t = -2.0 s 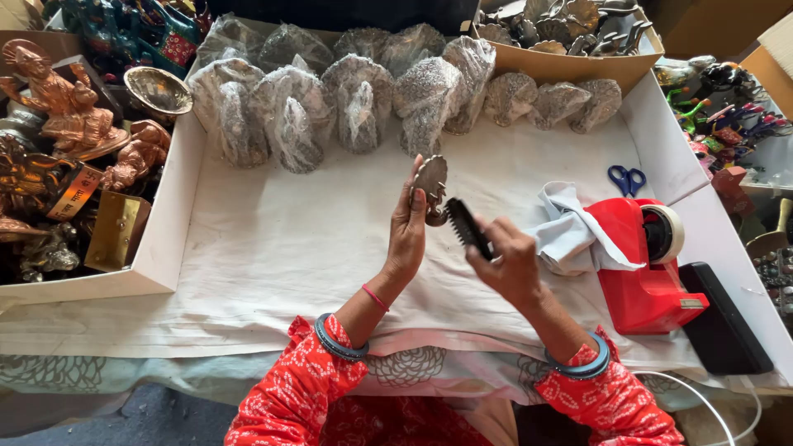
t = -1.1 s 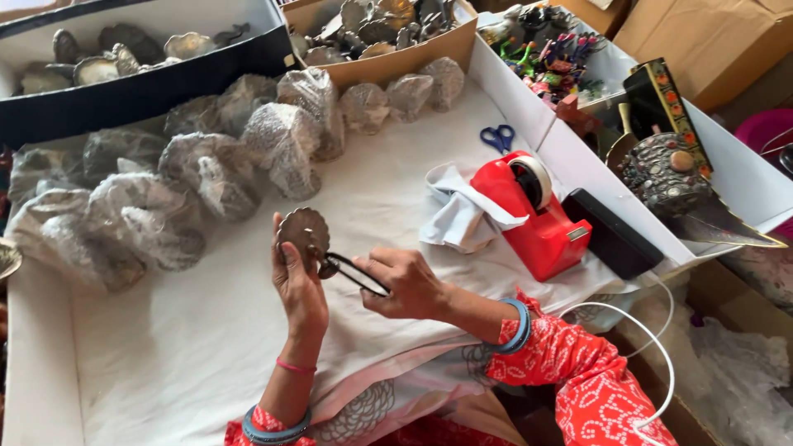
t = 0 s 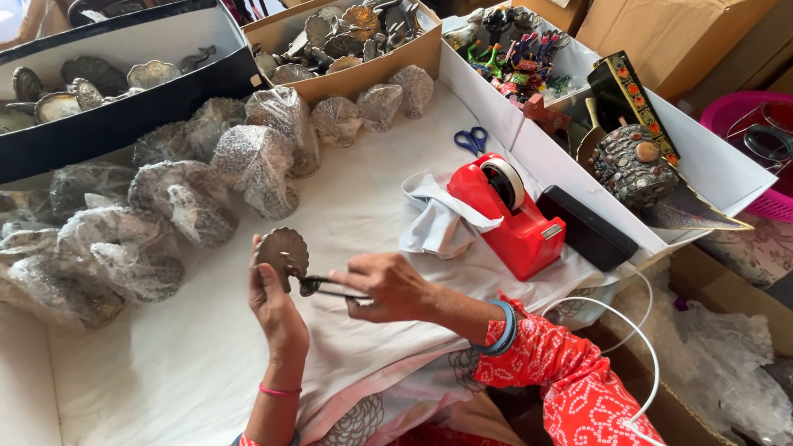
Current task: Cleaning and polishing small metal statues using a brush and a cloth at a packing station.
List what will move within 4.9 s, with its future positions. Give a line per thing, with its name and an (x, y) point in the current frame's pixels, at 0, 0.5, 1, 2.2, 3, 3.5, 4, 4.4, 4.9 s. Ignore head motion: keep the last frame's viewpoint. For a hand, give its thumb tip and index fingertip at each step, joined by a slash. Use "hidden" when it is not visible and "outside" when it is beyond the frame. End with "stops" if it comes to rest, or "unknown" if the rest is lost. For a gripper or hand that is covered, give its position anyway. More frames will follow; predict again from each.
small metal peacock statue: (284, 256) (312, 280) (270, 276) (263, 273) (288, 281) (311, 296) (311, 295) (319, 298) (292, 284)
black hand brush: (335, 289) (341, 302) (326, 302) (310, 319) (327, 301) (325, 277) (327, 277) (335, 255) (323, 277)
left hand: (265, 265)/(264, 240) (269, 263)/(292, 256) (225, 273)/(250, 261) (218, 277)/(241, 278) (246, 271)/(274, 270) (278, 269)/(313, 288) (259, 269)/(306, 283) (290, 267)/(313, 286) (247, 267)/(280, 270)
right hand: (351, 301)/(331, 274) (343, 292)/(334, 293) (335, 300)/(321, 290) (325, 329)/(306, 303) (329, 308)/(311, 278) (329, 294)/(322, 259) (338, 295)/(326, 261) (346, 266)/(340, 239) (337, 289)/(326, 257)

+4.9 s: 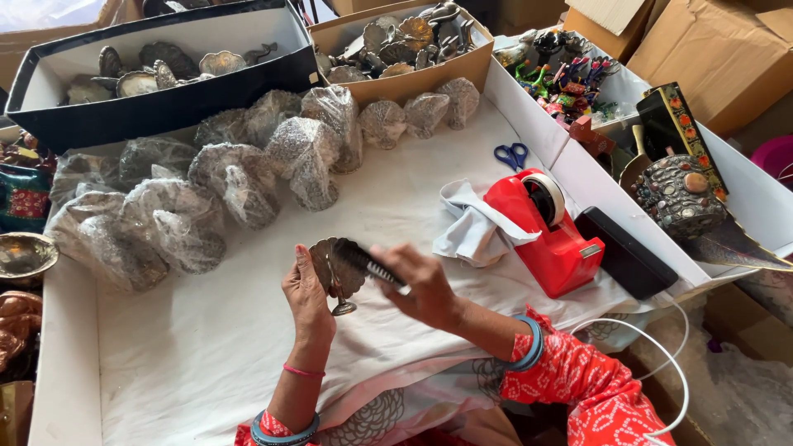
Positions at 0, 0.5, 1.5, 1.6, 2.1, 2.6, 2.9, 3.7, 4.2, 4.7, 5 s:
small metal peacock statue: (336, 270) (339, 271) (374, 266) (381, 259) (369, 267) (378, 281) (378, 283) (376, 279) (378, 287) (382, 290) (366, 271)
black hand brush: (369, 265) (366, 264) (388, 226) (394, 220) (391, 224) (379, 252) (377, 257) (392, 244) (377, 262) (372, 271) (392, 242)
left hand: (298, 248)/(327, 256) (301, 257)/(329, 260) (330, 249)/(357, 248) (370, 265)/(376, 256) (367, 279)/(359, 259) (370, 289)/(364, 268) (368, 291)/(365, 277) (367, 292)/(367, 267) (369, 294)/(368, 277) (374, 295)/(368, 276) (363, 282)/(357, 259)
right hand: (380, 278)/(375, 247) (370, 281)/(365, 249) (389, 244)/(390, 214) (394, 235)/(398, 206) (399, 236)/(392, 211) (400, 256)/(379, 235) (398, 259)/(378, 242) (412, 246)/(393, 227) (400, 257)/(380, 243) (393, 266)/(370, 254) (411, 247)/(390, 225)

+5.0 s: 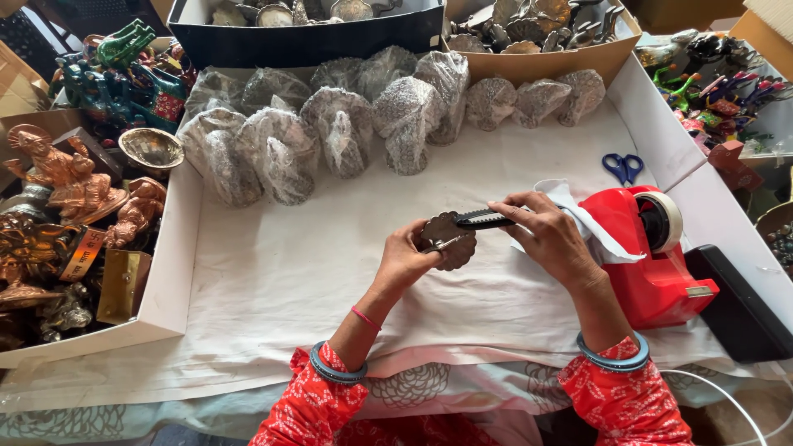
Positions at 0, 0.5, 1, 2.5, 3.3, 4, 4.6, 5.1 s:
small metal peacock statue: (447, 242) (448, 242) (448, 247) (406, 205) (426, 205) (428, 202) (428, 210) (439, 219)
black hand brush: (486, 219) (488, 214) (471, 223) (445, 235) (450, 236) (455, 236) (466, 224) (476, 215)
left hand: (442, 252)/(441, 228) (444, 252)/(443, 228) (446, 252)/(444, 232) (414, 214)/(403, 201) (420, 218)/(426, 207) (422, 217)/(427, 211) (414, 213)/(425, 210) (427, 214)/(439, 211)
right hand: (504, 230)/(490, 202) (506, 224)/(497, 197) (488, 231)/(478, 207) (450, 254)/(452, 223) (448, 258)/(459, 214) (451, 257)/(459, 212) (466, 242)/(477, 200) (472, 234)/(489, 191)

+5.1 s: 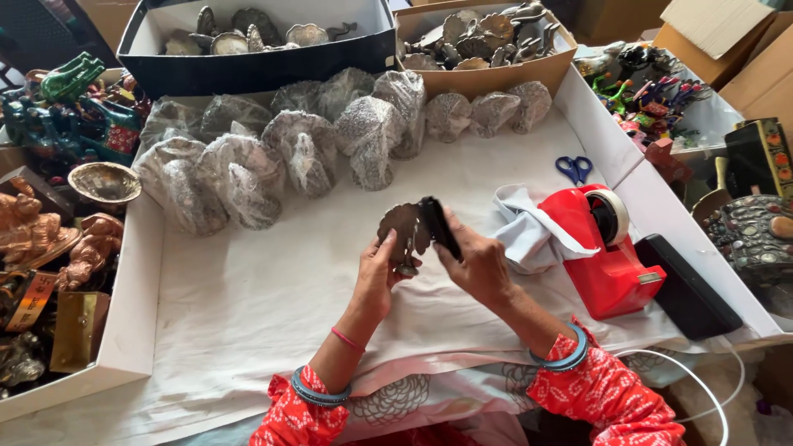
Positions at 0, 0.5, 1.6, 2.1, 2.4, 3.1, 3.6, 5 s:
small metal peacock statue: (404, 234) (395, 236) (399, 263) (393, 245) (400, 256) (371, 244) (366, 238) (373, 237)
black hand brush: (439, 227) (436, 233) (423, 247) (409, 266) (428, 239) (415, 258) (428, 243) (410, 266)
left hand: (392, 230)/(403, 226) (369, 216)/(397, 232) (375, 227)/(415, 232) (359, 231)/(412, 239) (381, 224)/(417, 245) (360, 230)/(380, 218) (356, 225)/(385, 211) (353, 228)/(378, 207)
right hand: (437, 246)/(448, 204) (434, 256)/(444, 211) (428, 264)/(432, 228) (412, 286)/(417, 245) (426, 256)/(437, 221) (417, 276)/(422, 238) (427, 260)/(433, 223) (409, 283)/(414, 246)

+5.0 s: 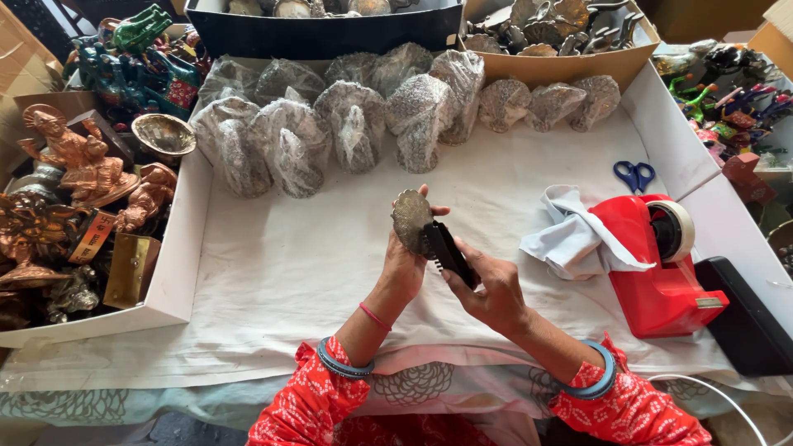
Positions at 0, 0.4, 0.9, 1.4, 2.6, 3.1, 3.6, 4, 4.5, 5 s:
small metal peacock statue: (413, 221) (407, 217) (448, 252) (441, 221) (439, 212) (455, 230) (444, 221) (447, 210) (422, 208) (438, 235)
black hand brush: (449, 255) (446, 254) (469, 229) (477, 227) (479, 229) (492, 213) (492, 210) (450, 250) (464, 246) (463, 227)
left hand: (395, 208)/(422, 190) (403, 209)/(421, 190) (462, 239)/(471, 243) (445, 225)/(433, 205) (436, 228)/(425, 188) (446, 244)/(422, 190) (437, 235)/(435, 198) (427, 220)/(443, 201) (401, 205)/(414, 193) (425, 213)/(442, 217)
right hand: (446, 272)/(456, 235) (447, 273)/(453, 237) (466, 248)/(482, 212) (473, 248)/(490, 212) (478, 243)/(487, 209) (499, 230)/(495, 198) (490, 232)/(505, 199) (454, 267)/(449, 235) (469, 260)/(465, 234) (466, 246)/(468, 214)

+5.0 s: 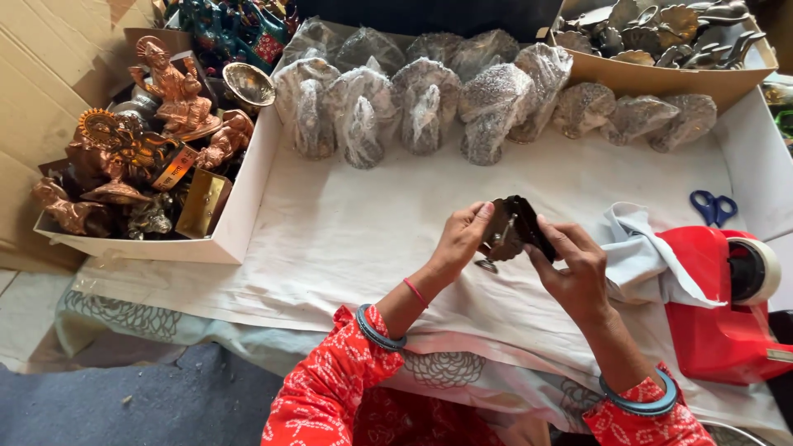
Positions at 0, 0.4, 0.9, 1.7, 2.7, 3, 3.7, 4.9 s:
small metal peacock statue: (499, 232) (491, 212) (482, 199) (476, 186) (491, 188) (505, 198) (479, 186) (500, 223)
black hand brush: (530, 228) (528, 231) (520, 235) (503, 251) (539, 234) (532, 245) (525, 251) (532, 228)
left hand: (491, 207)/(507, 214) (469, 192)/(487, 195) (466, 193)/(472, 188) (462, 185)/(469, 173) (476, 192)/(481, 174) (485, 196)/(491, 182) (465, 185)/(470, 170) (485, 204)/(499, 202)
right hand: (529, 247)/(539, 215) (529, 247)/(540, 218) (521, 251)/(531, 222) (513, 266)/(511, 242) (546, 252)/(547, 223) (542, 250)/(538, 230) (539, 265)/(532, 238) (539, 240)/(538, 222)

